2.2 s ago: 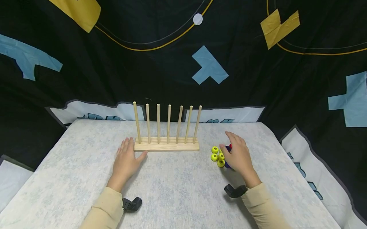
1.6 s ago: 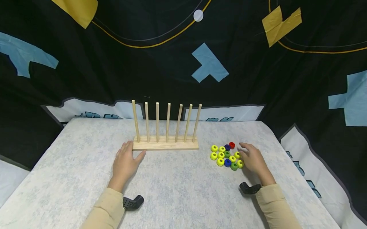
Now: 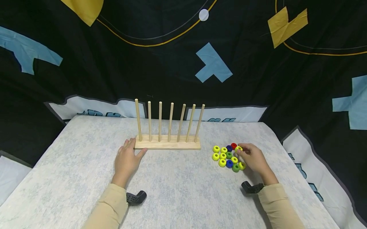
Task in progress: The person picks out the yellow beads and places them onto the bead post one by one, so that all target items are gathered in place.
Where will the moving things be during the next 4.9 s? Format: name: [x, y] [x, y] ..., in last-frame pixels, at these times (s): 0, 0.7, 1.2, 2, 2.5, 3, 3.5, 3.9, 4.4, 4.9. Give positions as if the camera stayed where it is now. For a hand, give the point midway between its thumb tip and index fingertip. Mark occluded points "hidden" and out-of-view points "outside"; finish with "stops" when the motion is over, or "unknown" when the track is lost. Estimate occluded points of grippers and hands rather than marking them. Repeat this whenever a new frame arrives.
yellow bead: [239, 149] [223, 135] [204, 129] [186, 115] [176, 103] [164, 97] [147, 97] [138, 96] [135, 100] [136, 100]
right hand: [232, 147] [217, 133] [200, 128] [182, 115] [172, 103] [160, 96] [143, 96] [134, 95] [131, 98] [132, 100]

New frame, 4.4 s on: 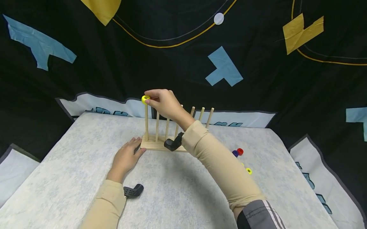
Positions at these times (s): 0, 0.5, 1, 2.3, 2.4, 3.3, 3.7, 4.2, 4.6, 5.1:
yellow bead: [146, 100] [146, 101] [148, 140] stops
right hand: [142, 98] [142, 100] [142, 100] [170, 104] [174, 105] [212, 111] [222, 119] [220, 135] [219, 145] [216, 150]

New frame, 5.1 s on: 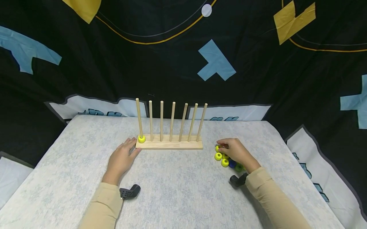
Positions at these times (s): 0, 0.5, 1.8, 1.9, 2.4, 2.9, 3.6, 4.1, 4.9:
yellow bead: [218, 148] [218, 148] [207, 141] [204, 141] [194, 136] [186, 127] [175, 106] [163, 100] [144, 95]
right hand: [212, 146] [212, 147] [201, 141] [199, 141] [189, 136] [181, 127] [171, 106] [158, 99] [140, 95]

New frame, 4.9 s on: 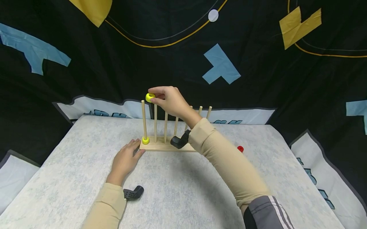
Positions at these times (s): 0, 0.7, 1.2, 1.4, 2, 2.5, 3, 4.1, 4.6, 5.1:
yellow bead: [150, 97] [142, 99] [146, 138] stops
right hand: [146, 97] [138, 99] [139, 99] [141, 99] [152, 101] [158, 113] [168, 129] [212, 152] [214, 157] [214, 159]

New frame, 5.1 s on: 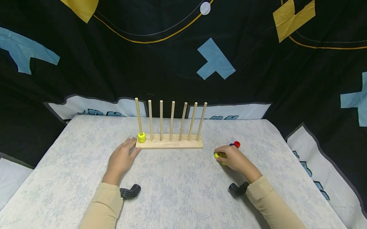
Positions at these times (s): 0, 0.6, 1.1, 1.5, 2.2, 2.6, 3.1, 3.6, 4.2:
yellow bead: [217, 155] [215, 155] [212, 156] [211, 155] [194, 149] [184, 143] [176, 131] [169, 115] [164, 99]
right hand: [211, 156] [209, 155] [206, 156] [205, 154] [188, 148] [178, 143] [171, 131] [163, 115] [158, 99]

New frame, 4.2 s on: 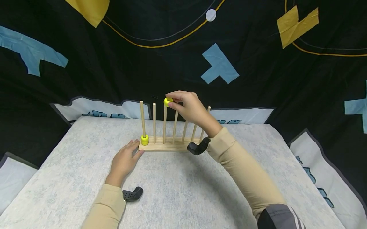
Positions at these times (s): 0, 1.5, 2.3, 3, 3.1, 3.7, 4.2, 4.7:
yellow bead: [168, 102] [141, 99] [145, 135] stops
right hand: [163, 102] [137, 99] [144, 98] [164, 105] [166, 106] [180, 118] [188, 130] [209, 134]

